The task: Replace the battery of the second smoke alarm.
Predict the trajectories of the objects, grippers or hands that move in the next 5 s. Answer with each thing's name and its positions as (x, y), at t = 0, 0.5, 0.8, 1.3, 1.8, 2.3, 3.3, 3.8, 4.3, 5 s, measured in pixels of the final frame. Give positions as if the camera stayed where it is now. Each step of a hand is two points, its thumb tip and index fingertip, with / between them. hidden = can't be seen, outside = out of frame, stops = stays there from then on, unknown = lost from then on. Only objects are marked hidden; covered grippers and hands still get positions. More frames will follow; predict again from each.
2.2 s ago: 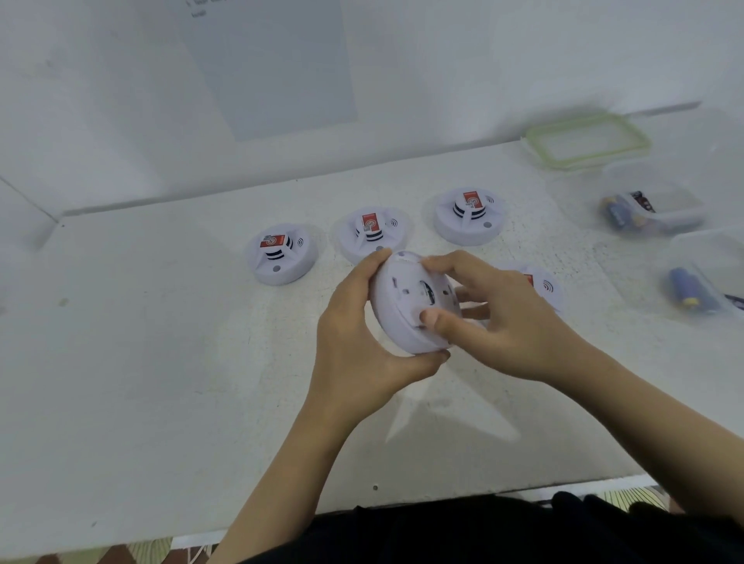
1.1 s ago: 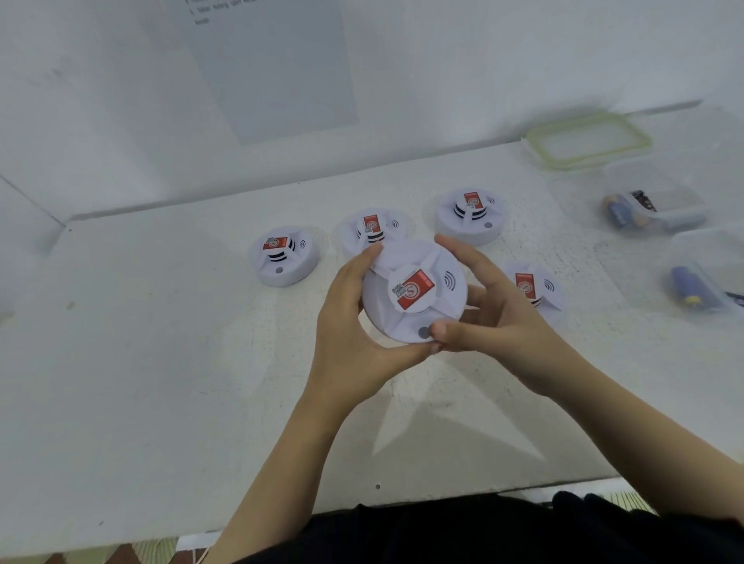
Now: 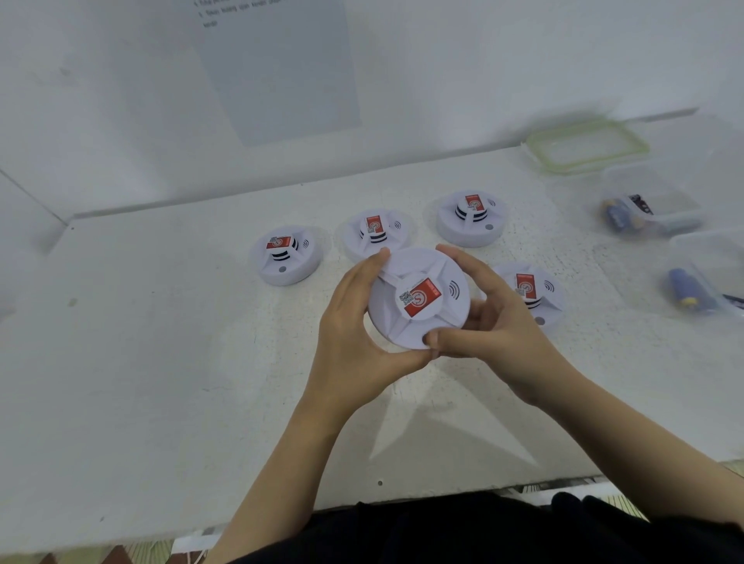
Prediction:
white smoke alarm with red label: (418, 298) (420, 301) (419, 304) (413, 317) (405, 332) (406, 332) (408, 335) (408, 335) (404, 334) (396, 329)
left hand: (442, 336)/(384, 253) (443, 340)/(385, 256) (443, 343)/(384, 257) (433, 358)/(381, 273) (423, 372)/(377, 299) (422, 368)/(376, 298) (422, 376)/(378, 304) (424, 372)/(382, 301) (424, 381)/(382, 302) (414, 370)/(378, 296)
right hand: (428, 343)/(432, 255) (430, 347)/(434, 257) (433, 334)/(435, 258) (438, 334)/(432, 275) (427, 344)/(420, 291) (430, 346)/(421, 293) (431, 352)/(423, 298) (428, 351)/(423, 298) (431, 348)/(424, 294) (423, 336)/(422, 290)

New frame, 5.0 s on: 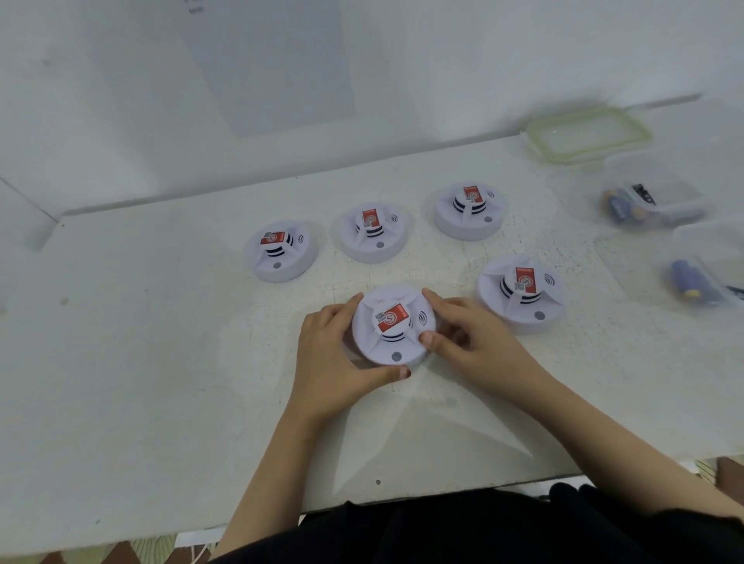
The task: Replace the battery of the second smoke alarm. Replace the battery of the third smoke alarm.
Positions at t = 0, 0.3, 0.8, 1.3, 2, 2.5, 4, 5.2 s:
white smoke alarm with red label: (468, 209) (468, 209) (466, 209) (466, 189) (445, 286) (447, 275) (445, 338) (448, 345)
white plastic mounting plate: hidden hidden hidden hidden (445, 282) (446, 269) (444, 331) (452, 339)
left hand: (411, 368)/(375, 292) (409, 372)/(371, 291) (339, 322)/(348, 303) (349, 320)/(350, 293) (450, 334)/(408, 242) (458, 334)/(397, 243) (450, 393)/(440, 278) (448, 405)/(455, 294)
right hand: (421, 332)/(419, 285) (424, 313)/(419, 284) (458, 240)/(474, 186) (465, 207)/(467, 206) (495, 252)/(476, 213) (480, 278)/(478, 232) (466, 364)/(434, 293) (470, 380)/(459, 312)

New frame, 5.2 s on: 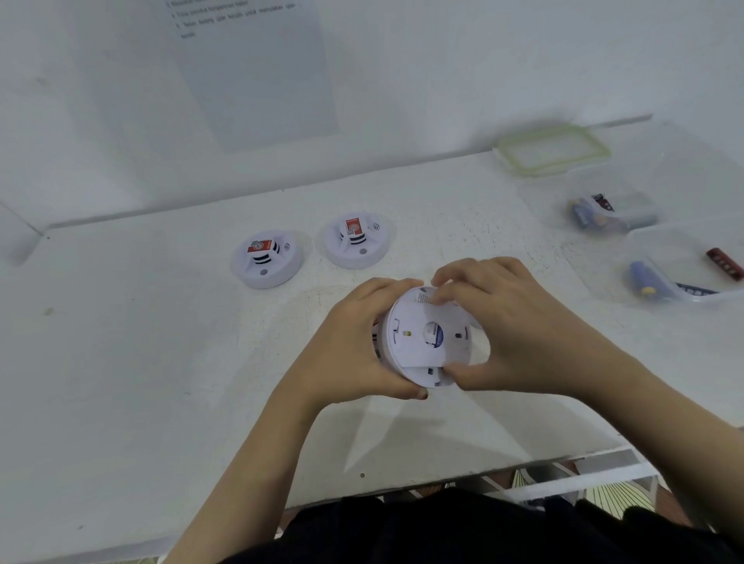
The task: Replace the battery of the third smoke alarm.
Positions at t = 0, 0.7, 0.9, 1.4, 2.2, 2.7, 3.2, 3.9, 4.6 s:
white smoke alarm with red label: (423, 336) (373, 295) (411, 293) (511, 279) (663, 244) (693, 229) (676, 210) (702, 217) (686, 212)
white plastic mounting plate: (429, 335) (463, 385) (457, 383) stops
blue and yellow AA battery: hidden (400, 291) (440, 289) (548, 277) (717, 233) outside outside hidden hidden
blue and yellow AA battery: hidden (388, 293) (425, 292) (522, 283) (655, 252) (681, 236) (662, 214) (687, 224) (688, 223)
left hand: (426, 395)/(430, 292) (392, 350)/(362, 256) (426, 346)/(394, 249) (523, 335)/(493, 233) (693, 287)/(631, 200) (724, 269)/(661, 190) (708, 243)/(643, 173) (730, 255)/(677, 184) (709, 254)/(660, 182)
right hand: (445, 369)/(435, 309) (475, 415)/(463, 365) (472, 357)/(459, 314) (558, 279)/(539, 253) (688, 236)/(708, 212) (713, 222)/(731, 200) outside (740, 229)/(703, 176) outside/(691, 203)

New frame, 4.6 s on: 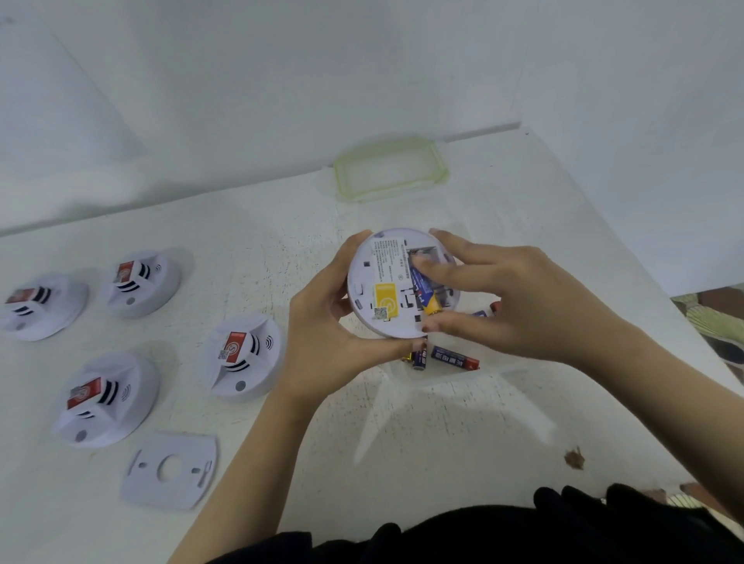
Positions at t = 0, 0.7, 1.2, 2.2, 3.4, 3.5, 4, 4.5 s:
white smoke alarm with red label: (402, 283) (387, 270) (364, 253) (347, 239) (377, 249) (381, 252) (361, 238) (339, 236)
blue and yellow AA battery: (423, 288) (477, 343) stops
black and silver AA battery: hidden hidden hidden (416, 223) (406, 238) (408, 242) (390, 226) (361, 224)
left hand: (419, 334)/(381, 244) (411, 331)/(361, 243) (397, 302)/(336, 210) (380, 279)/(323, 198) (410, 289)/(355, 203) (415, 291)/(360, 210) (395, 283)/(337, 200) (376, 272)/(324, 197)
right hand: (427, 321)/(412, 270) (449, 283)/(436, 227) (426, 220)/(400, 218) (416, 231)/(422, 226) (407, 221)/(397, 213) (411, 226)/(399, 222) (413, 222)/(383, 192) (406, 226)/(395, 224)

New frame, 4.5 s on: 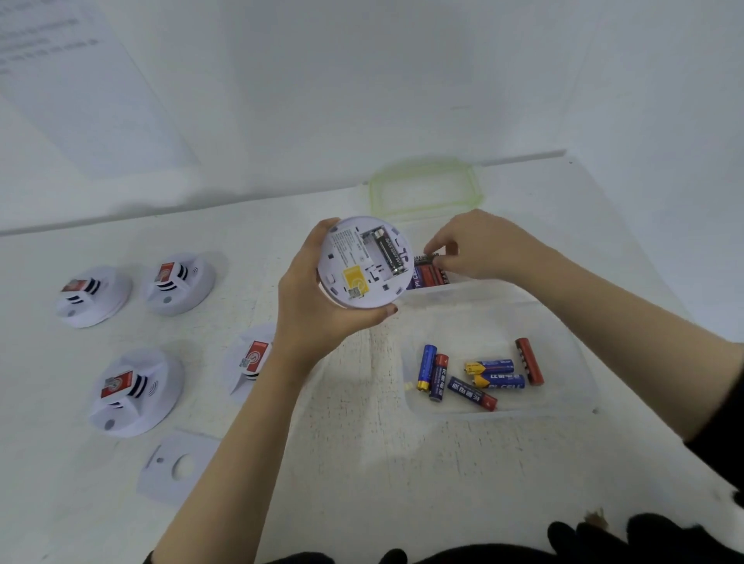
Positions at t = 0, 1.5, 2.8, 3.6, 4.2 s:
white smoke alarm with red label: (365, 262) (380, 277) (316, 339) (13, 402) (7, 403)
white plastic mounting plate: (180, 467) (180, 467) (180, 467) (189, 464) (87, 411)
black and silver AA battery: (388, 251) (407, 255) (344, 322) (49, 382) (38, 374)
black and silver AA battery: (425, 259) (397, 271) (327, 329) (32, 390) (25, 386)
left hand: (399, 300)/(353, 223) (413, 324)/(364, 236) (346, 396)/(296, 286) (39, 459)/outside (20, 470)/(16, 349)
right hand: (435, 252)/(424, 248) (415, 302)/(401, 284) (342, 359)/(326, 273) (150, 522)/(180, 456) (36, 463)/(39, 403)

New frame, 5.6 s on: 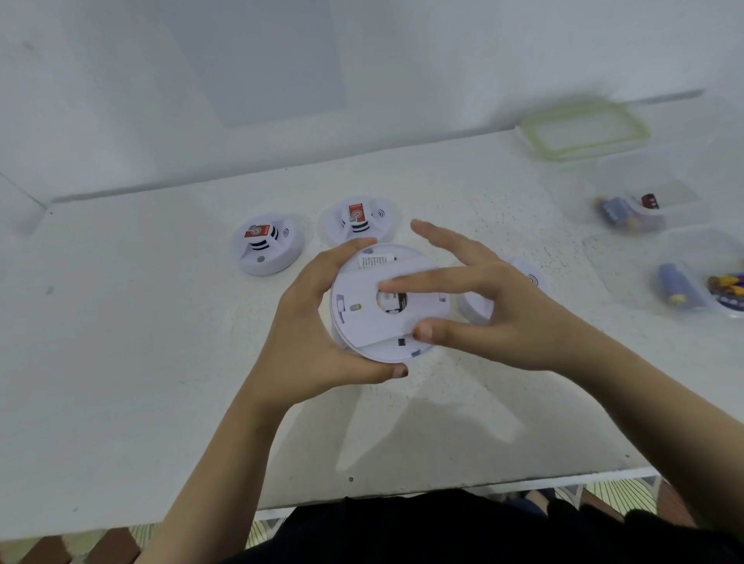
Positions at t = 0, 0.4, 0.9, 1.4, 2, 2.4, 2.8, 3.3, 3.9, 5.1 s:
white smoke alarm with red label: (388, 302) (397, 300) (406, 306) (412, 308) (402, 284) (427, 290) (432, 294) (434, 299) (432, 315) (439, 331)
white plastic mounting plate: (391, 301) (400, 296) (408, 302) (413, 304) (414, 279) hidden hidden hidden hidden hidden
left hand: (405, 371)/(378, 245) (412, 368)/(383, 244) (425, 369)/(399, 243) (428, 370)/(408, 251) (438, 331)/(379, 217) (453, 339)/(413, 223) (442, 348)/(402, 244) (448, 346)/(402, 249) (446, 364)/(394, 267) (454, 385)/(402, 281)
right hand: (412, 330)/(381, 279) (417, 329)/(401, 253) (411, 337)/(412, 269) (406, 343)/(421, 264) (411, 310)/(413, 247) (442, 289)/(413, 269) (463, 290)/(455, 230) (436, 347)/(446, 243) (434, 365)/(442, 259) (467, 350)/(457, 268)

